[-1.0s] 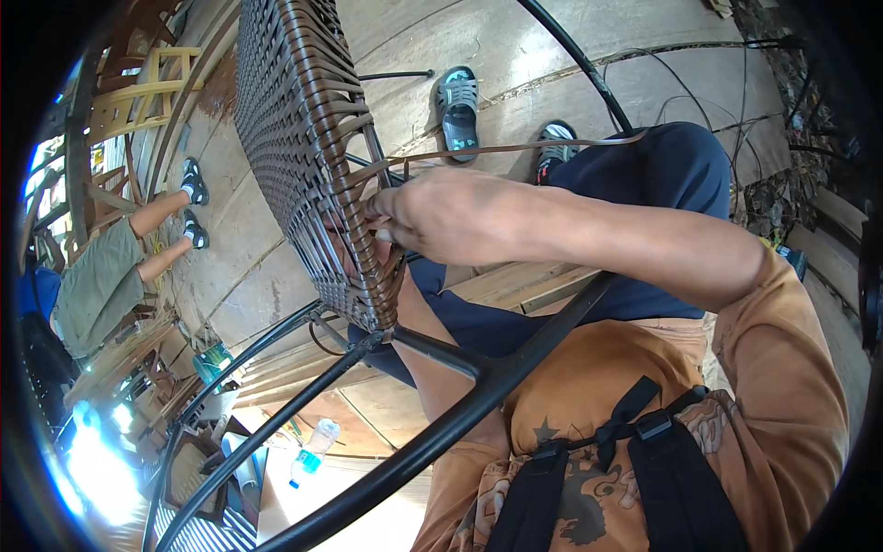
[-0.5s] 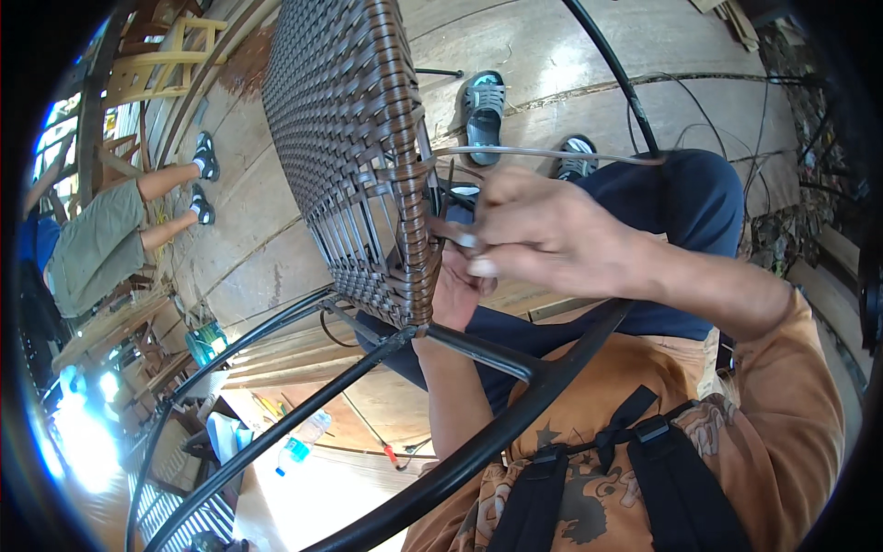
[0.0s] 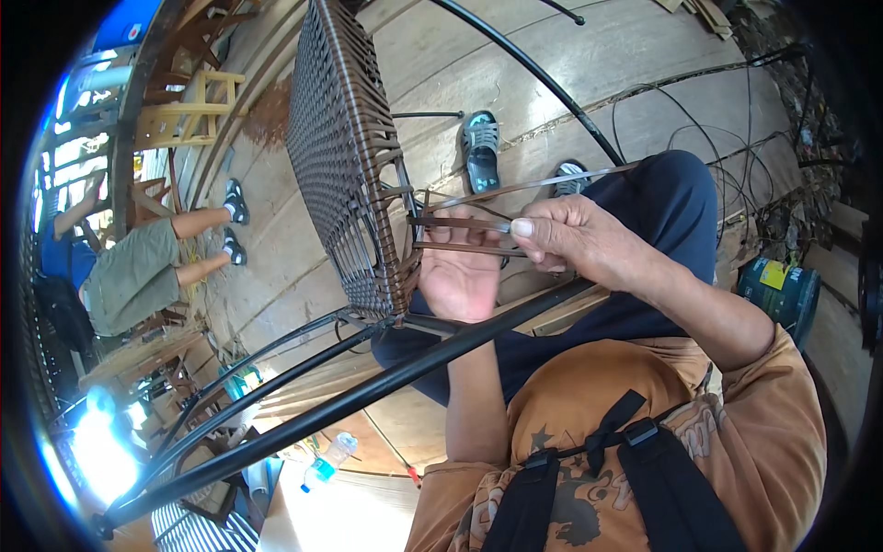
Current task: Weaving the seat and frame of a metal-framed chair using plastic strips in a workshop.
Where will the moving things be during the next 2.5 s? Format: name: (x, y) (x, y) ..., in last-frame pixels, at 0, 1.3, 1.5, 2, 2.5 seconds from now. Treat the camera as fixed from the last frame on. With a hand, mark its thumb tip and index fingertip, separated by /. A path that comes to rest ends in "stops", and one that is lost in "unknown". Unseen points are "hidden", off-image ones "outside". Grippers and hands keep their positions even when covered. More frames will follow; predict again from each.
brown plastic weaving strip: (476, 225) (434, 237) (441, 219) (498, 151) (463, 268)
left hand: (425, 225)/(448, 235) (425, 242)/(409, 229) (443, 255)/(445, 240) (436, 243)/(459, 237) (464, 238)/(461, 227)
right hand: (517, 224)/(547, 259) (428, 252)/(448, 254) (449, 240)/(480, 266) (548, 168)/(560, 191) (478, 257)/(493, 268)

